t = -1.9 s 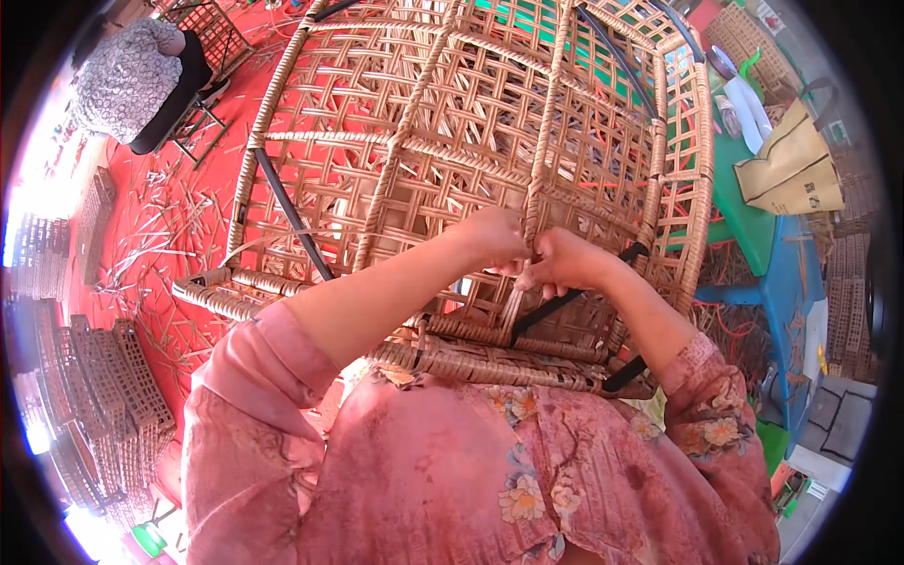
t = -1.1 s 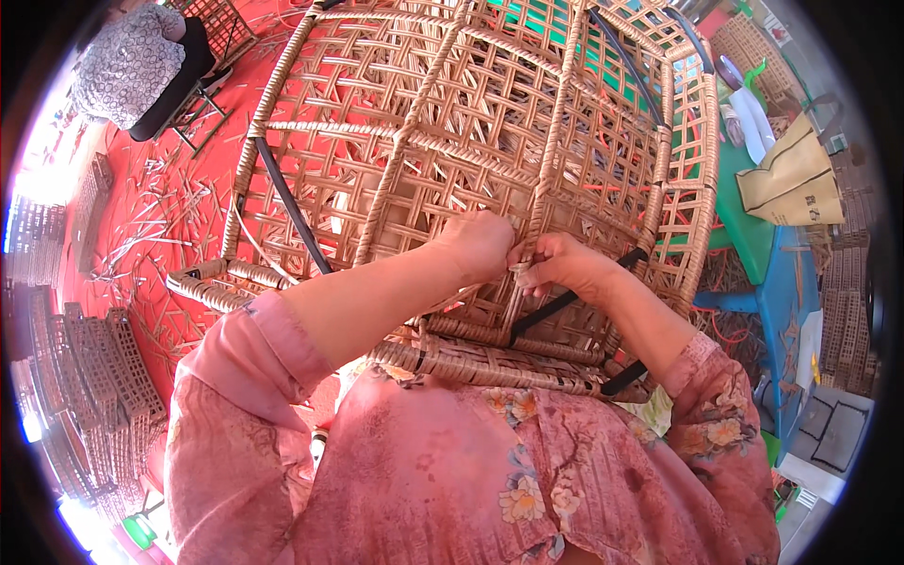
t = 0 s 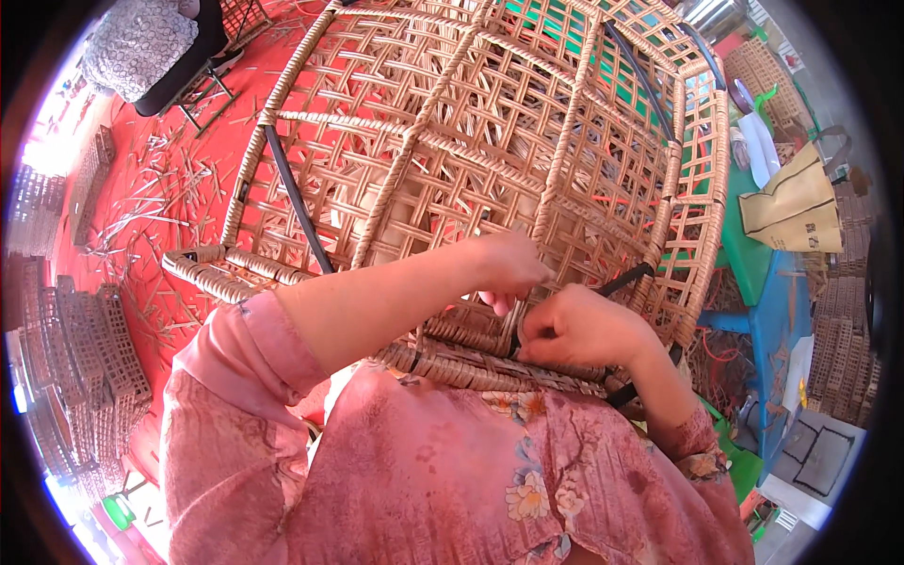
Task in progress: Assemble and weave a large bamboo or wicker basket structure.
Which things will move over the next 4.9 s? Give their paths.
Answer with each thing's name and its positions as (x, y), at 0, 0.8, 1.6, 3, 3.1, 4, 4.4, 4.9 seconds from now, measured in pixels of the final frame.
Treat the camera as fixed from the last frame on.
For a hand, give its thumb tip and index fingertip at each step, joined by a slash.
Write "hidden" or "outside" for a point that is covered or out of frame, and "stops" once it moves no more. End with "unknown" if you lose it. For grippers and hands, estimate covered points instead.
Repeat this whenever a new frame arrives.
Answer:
large woven wicker basket frame: (480, 167) (484, 160) (506, 112) (498, 114) (488, 125) (485, 162) stops
thin flat wicker binding strip: (520, 314) (467, 333) (474, 313) (557, 273) (490, 335) (472, 364) (483, 346) (482, 332)
left hand: (539, 291)/(510, 300) (482, 286)/(475, 294) (493, 254)/(483, 244) (519, 306)/(496, 309) (521, 314)/(498, 324) (494, 289)/(480, 299) (493, 285)/(491, 280) (517, 255)/(510, 241)
right hand: (533, 353)/(544, 351) (512, 273)/(527, 282) (514, 292)/(499, 277) (527, 350)/(535, 345) (516, 368)/(524, 357) (533, 284)/(537, 282) (528, 294)/(528, 275) (536, 309)/(548, 303)

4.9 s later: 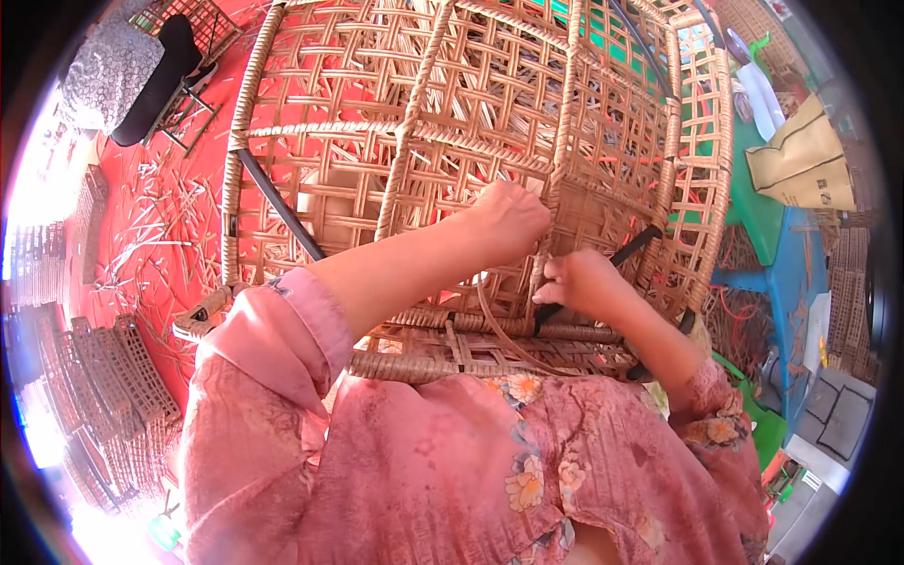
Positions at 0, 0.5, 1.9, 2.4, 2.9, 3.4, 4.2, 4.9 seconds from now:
thin flat wicker binding strip: (494, 325) (630, 233) (517, 321) (524, 320) (605, 268) (418, 445) (530, 388) (547, 311)
left hand: (523, 244)/(514, 230) (550, 322)/(522, 321) (518, 273)/(515, 264) (525, 271)/(517, 251) (533, 321)/(520, 321) (496, 311)/(503, 310) (522, 287)/(517, 280) (548, 277)/(540, 268)
right hand: (547, 296)/(559, 289) (548, 356)/(570, 348) (542, 302)/(530, 287) (550, 302)/(559, 299) (562, 392)/(565, 383) (538, 286)/(542, 290) (542, 309)/(534, 293) (558, 330)/(573, 326)

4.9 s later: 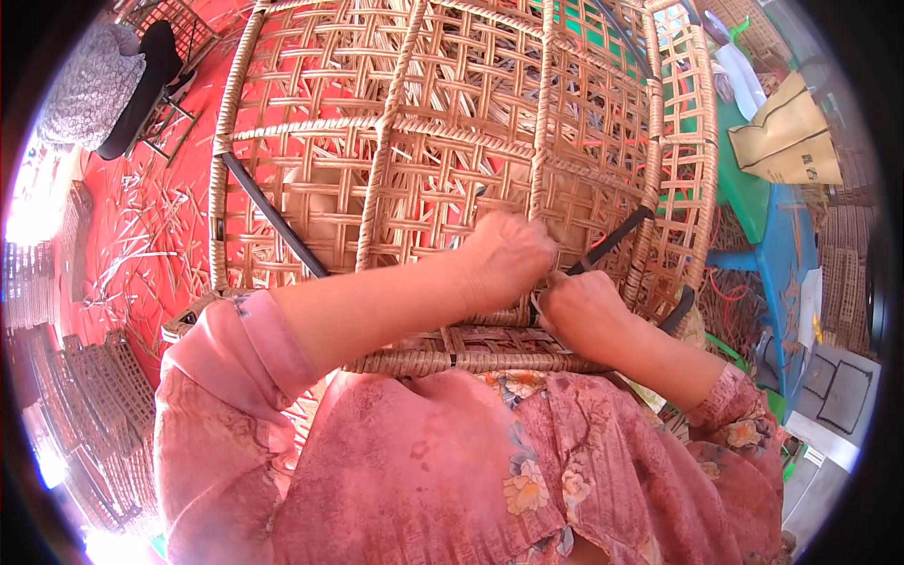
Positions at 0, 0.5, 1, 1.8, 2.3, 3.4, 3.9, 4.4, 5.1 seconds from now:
thin flat wicker binding strip: (537, 299) (515, 342) (506, 335) (500, 331) (493, 350) (415, 367) (560, 227) (518, 334) (510, 339)
left hand: (535, 265)/(526, 256) (499, 311)/(498, 303) (487, 274)/(487, 274) (477, 288)/(482, 283) (479, 302)/(472, 294) (494, 267)/(477, 254) (514, 272)/(503, 271) (498, 303)/(499, 299) (488, 282)/(484, 274)
right hand: (549, 317)/(564, 313) (534, 279)/(541, 288) (517, 262)/(525, 267) (505, 272)/(516, 280) (504, 278)/(512, 281) (520, 294)/(517, 286) (537, 313)/(544, 302) (527, 276)/(535, 290) (517, 296)/(517, 285)

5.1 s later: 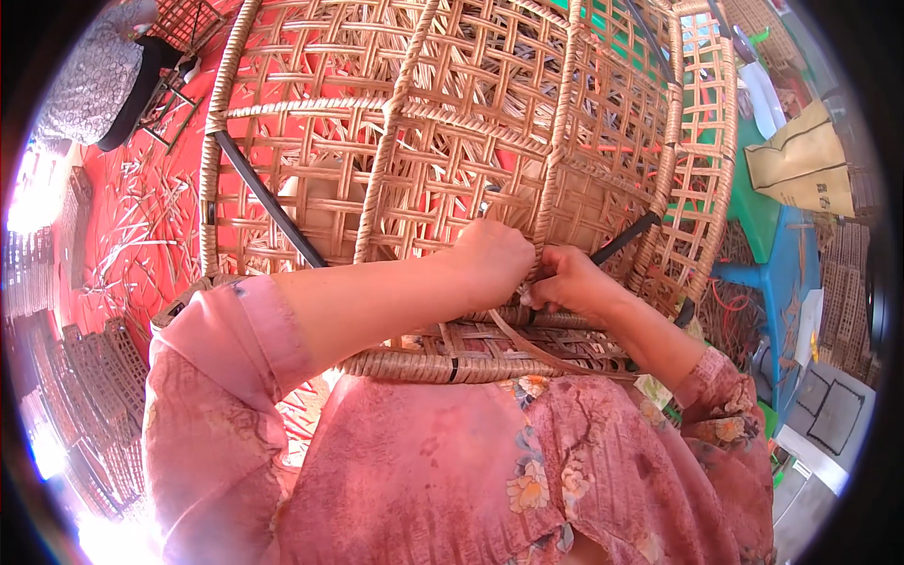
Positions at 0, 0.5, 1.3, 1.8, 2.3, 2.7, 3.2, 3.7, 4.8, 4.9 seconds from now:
large woven wicker basket frame: (475, 141) (476, 141) (473, 143) (477, 144) (477, 143) (476, 142) (477, 142) (475, 145) (478, 166) (479, 167)
thin flat wicker binding strip: (520, 342) (515, 337) (530, 329) (548, 323) (529, 345) (522, 344) (520, 342) (534, 293) (514, 326) (514, 324)
left hand: (500, 280)/(495, 272) (505, 270)/(506, 259) (530, 307)/(528, 322) (516, 307)/(513, 314) (496, 303)/(495, 298) (504, 286)/(506, 284) (514, 282)/(503, 266) (500, 286)/(495, 274) (477, 362)/(431, 352) (472, 350)/(424, 352)
right hand: (530, 297)/(529, 285) (535, 304)/(519, 289) (551, 345)/(550, 334) (540, 286)/(546, 296) (529, 293)/(534, 280) (533, 297)/(533, 284) (542, 313)/(528, 298) (541, 315)/(553, 298) (525, 337)/(530, 328) (521, 334)/(528, 325)

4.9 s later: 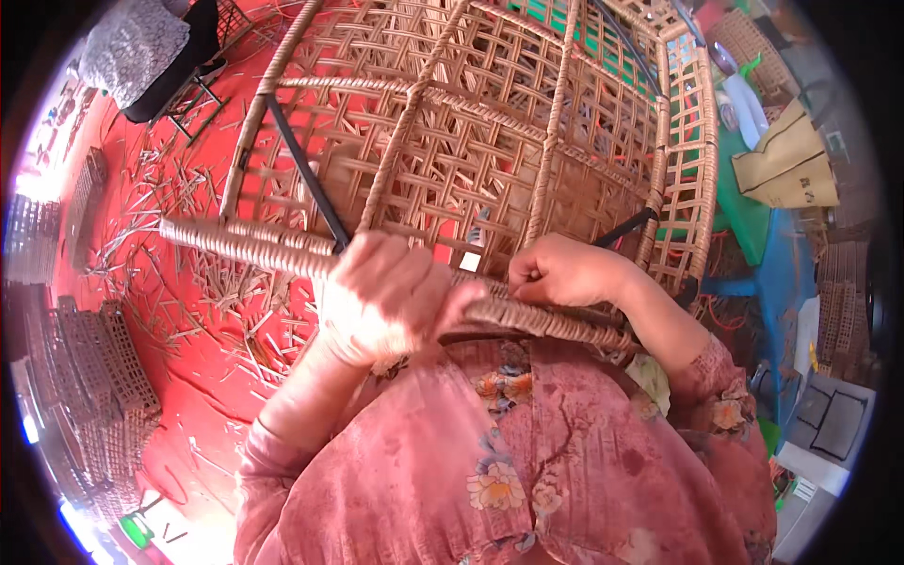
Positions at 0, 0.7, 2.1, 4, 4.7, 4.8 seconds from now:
large woven wicker basket frame: (483, 138) (438, 141) (470, 126) (470, 159) (475, 159) (470, 152)
thin flat wicker binding strip: (511, 292) (418, 259) (406, 211) (535, 232) (519, 272) hidden
left hand: (473, 286)/(427, 289) (427, 296)/(416, 291) (475, 285)/(487, 246) (471, 296)/(479, 268) (487, 301)/(495, 276) (492, 304)/(502, 277)
right hand: (518, 300)/(524, 295) (491, 245)/(493, 248) (471, 222)/(478, 231) (549, 266)/(557, 266) (535, 265)/(546, 261) (534, 263)/(544, 257)

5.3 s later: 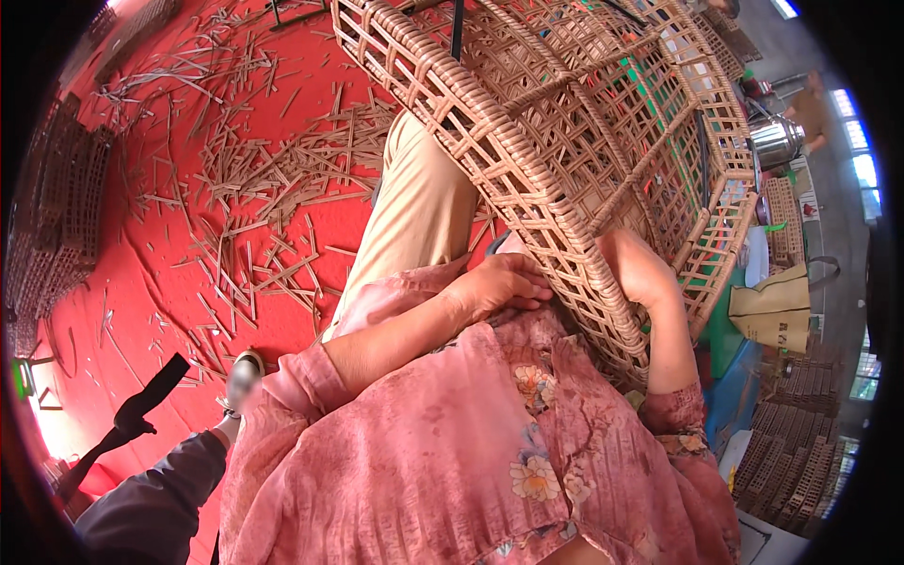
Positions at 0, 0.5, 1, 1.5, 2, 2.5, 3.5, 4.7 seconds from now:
large woven wicker basket frame: (579, 148) (579, 150) (580, 147) (582, 148) (579, 148) (576, 151) (582, 159) (565, 160)
thin flat wicker binding strip: hidden hidden hidden hidden hidden hidden (533, 203) (552, 238)
left hand: (538, 289)/(543, 275) (543, 287)/(543, 277) (542, 288)/(546, 278) (544, 288)/(546, 280) (547, 289)/(546, 280) (540, 287)/(543, 292) (531, 287)/(540, 282) (494, 287)/(506, 271)
right hand: (582, 269)/(604, 268) (578, 266)/(595, 260) (564, 249)/(565, 264) (564, 256)/(574, 260) (543, 250)/(539, 257) (542, 253)/(538, 256) (564, 264)/(567, 268) (568, 263)/(565, 264)

